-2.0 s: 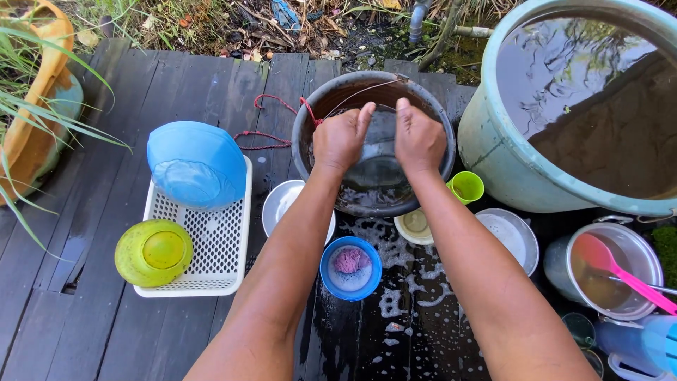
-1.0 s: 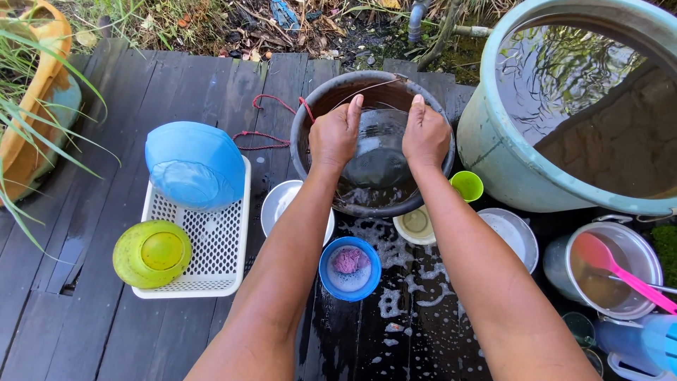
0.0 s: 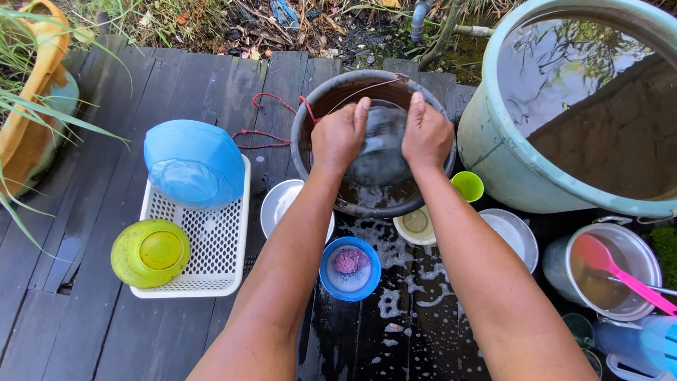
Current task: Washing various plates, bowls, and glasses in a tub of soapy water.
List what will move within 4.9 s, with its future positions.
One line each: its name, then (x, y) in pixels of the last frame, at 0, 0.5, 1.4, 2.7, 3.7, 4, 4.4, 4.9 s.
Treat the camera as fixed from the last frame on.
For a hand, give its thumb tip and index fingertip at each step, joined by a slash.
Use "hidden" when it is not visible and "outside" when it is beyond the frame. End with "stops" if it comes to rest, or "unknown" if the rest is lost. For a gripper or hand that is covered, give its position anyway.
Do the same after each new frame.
left hand: (366, 100)/(359, 119) (361, 97)/(356, 117) (359, 97)/(357, 113) (371, 103)/(360, 122) (362, 98)/(357, 110) (382, 115)/(374, 127) (359, 97)/(355, 114) (383, 111)/(367, 131)
right hand: (416, 94)/(412, 112) (421, 95)/(414, 113) (419, 95)/(414, 113) (404, 97)/(402, 119) (417, 95)/(411, 107) (387, 104)/(389, 120) (417, 94)/(410, 107) (395, 104)/(397, 123)

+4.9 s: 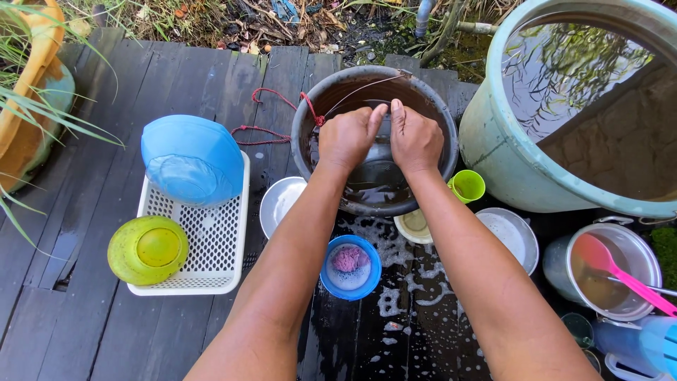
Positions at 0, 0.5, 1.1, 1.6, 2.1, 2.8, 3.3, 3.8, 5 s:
left hand: (384, 108)/(367, 128) (383, 109)/(366, 125) (364, 94)/(359, 111) (365, 94)/(358, 117) (387, 110)/(371, 127) (386, 111)/(371, 126) (368, 94)/(362, 113) (374, 98)/(363, 123) (392, 113)/(373, 129)
right hand: (395, 101)/(397, 121) (396, 96)/(398, 117) (417, 91)/(411, 108) (418, 91)/(412, 112) (392, 100)/(396, 119) (393, 100)/(396, 119) (421, 89)/(415, 109) (411, 92)/(407, 110) (396, 97)/(396, 117)

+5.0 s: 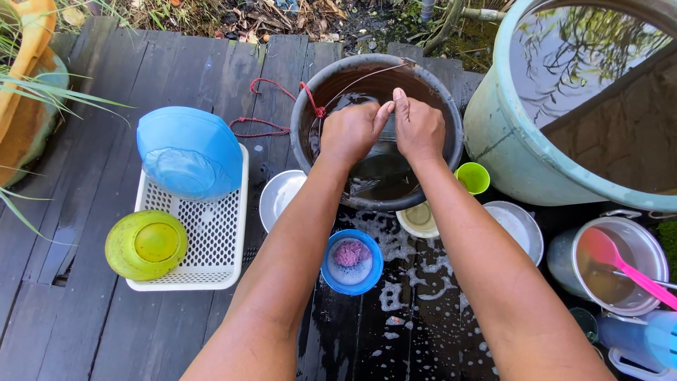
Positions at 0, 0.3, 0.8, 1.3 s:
left hand: (392, 106)/(372, 123) (370, 88)/(361, 109) (387, 102)/(371, 121) (381, 98)/(372, 115)
right hand: (397, 90)/(397, 110) (421, 86)/(414, 110) (403, 88)/(405, 110) (409, 90)/(409, 106)

